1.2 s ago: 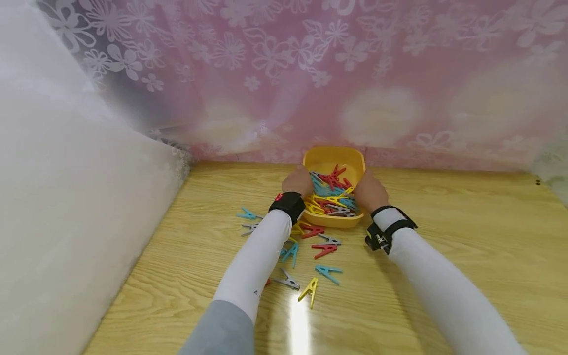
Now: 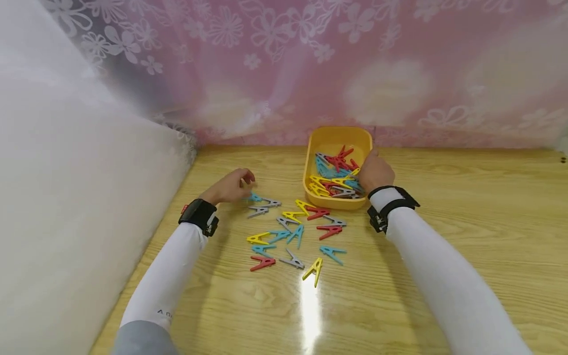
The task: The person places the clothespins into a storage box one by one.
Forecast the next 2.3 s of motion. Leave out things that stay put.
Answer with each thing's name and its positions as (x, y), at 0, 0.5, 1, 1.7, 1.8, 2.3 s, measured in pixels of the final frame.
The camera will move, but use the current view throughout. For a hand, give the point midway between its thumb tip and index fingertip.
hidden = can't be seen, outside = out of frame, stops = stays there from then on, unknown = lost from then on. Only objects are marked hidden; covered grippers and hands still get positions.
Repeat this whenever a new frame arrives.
blue clothespin: (256, 198) (253, 197) (252, 191) (305, 151) (316, 150) (328, 164)
left hand: (257, 185) (252, 196) (251, 193) (303, 159) (313, 156) (327, 152)

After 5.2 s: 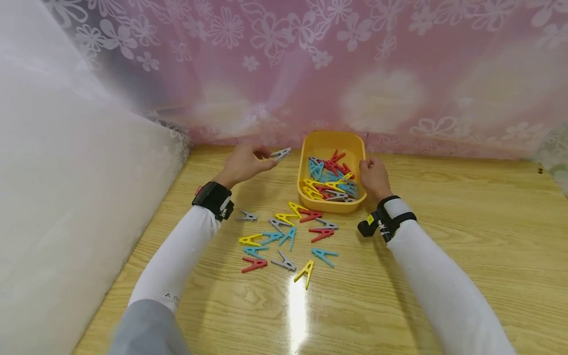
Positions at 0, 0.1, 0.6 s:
gray clothespin: (281, 154) (296, 149) (336, 162)
left hand: (278, 161) (293, 157) (323, 149)

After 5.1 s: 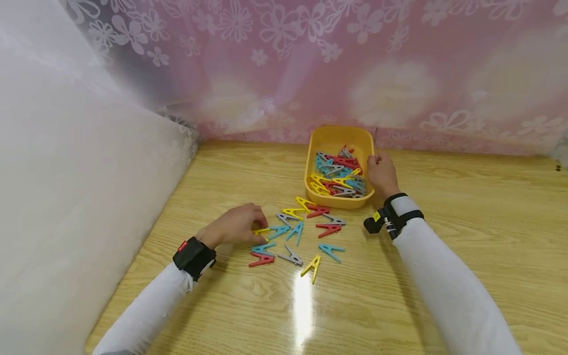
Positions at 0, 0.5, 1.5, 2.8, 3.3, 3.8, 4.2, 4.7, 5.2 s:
yellow clothespin: (261, 234) (258, 229) (289, 178) (356, 169) stops
blue clothespin: (280, 231) (280, 231) (280, 231) (280, 231) (280, 231) (273, 227) (282, 198) (333, 159) hidden
left hand: (270, 236) (266, 232) (296, 184) (279, 204) (271, 231) (268, 227) (276, 201) (330, 157) (294, 175)

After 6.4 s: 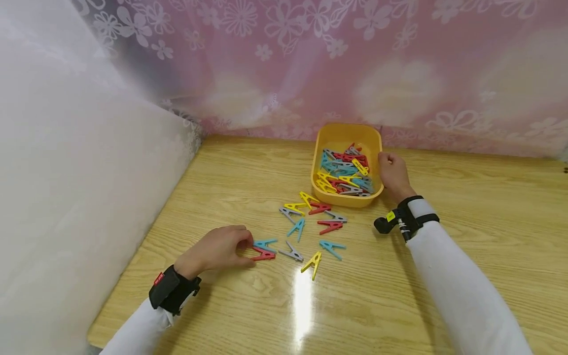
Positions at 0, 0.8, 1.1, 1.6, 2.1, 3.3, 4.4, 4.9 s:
red clothespin: (264, 254) (265, 248) (291, 200) (345, 161) hidden hidden hidden hidden
blue clothespin: (264, 244) (264, 244) (264, 244) (264, 244) (264, 244) (267, 246) (339, 156) hidden
left hand: (257, 257) (260, 250) (286, 205) (341, 161) (306, 171) (280, 253) (351, 158) (328, 163)

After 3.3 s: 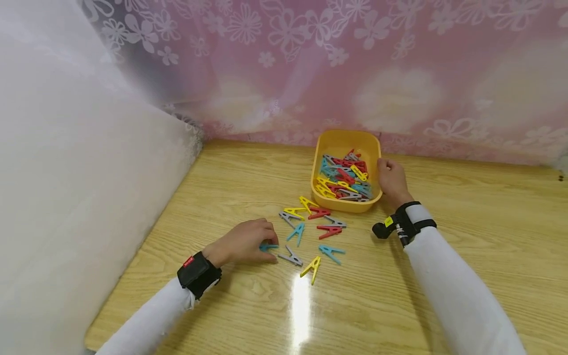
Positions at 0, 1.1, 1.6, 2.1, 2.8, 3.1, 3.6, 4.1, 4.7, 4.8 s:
blue clothespin: (268, 248) (338, 161) hidden hidden hidden hidden hidden hidden hidden hidden
blue clothespin: (297, 232) (297, 232) (297, 232) (297, 232) (299, 231) (299, 225) (340, 167) hidden hidden hidden
left hand: (280, 255) (350, 162) (328, 167) (293, 209) (295, 243) (294, 234) (336, 180) (339, 171) (306, 219) (300, 228)

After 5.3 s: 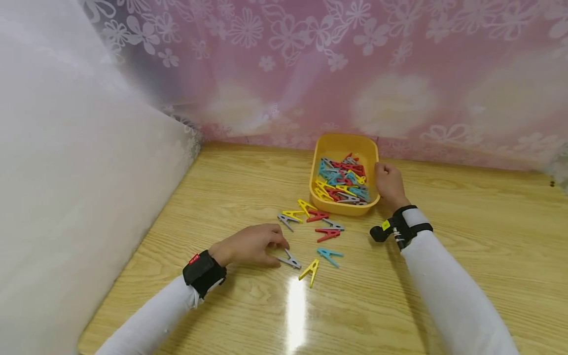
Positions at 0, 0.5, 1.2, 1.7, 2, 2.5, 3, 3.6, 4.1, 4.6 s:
gray clothespin: (290, 260) (293, 245) (344, 174) hidden hidden hidden hidden hidden hidden hidden
yellow clothespin: (311, 271) (311, 271) (311, 271) (311, 271) (311, 271) (311, 271) (312, 269) (321, 204) (348, 172) (345, 168)
left hand: (288, 258) (290, 242) (341, 169) (330, 167) (316, 176) (309, 236) (308, 278) (316, 218) (340, 174) (325, 169)

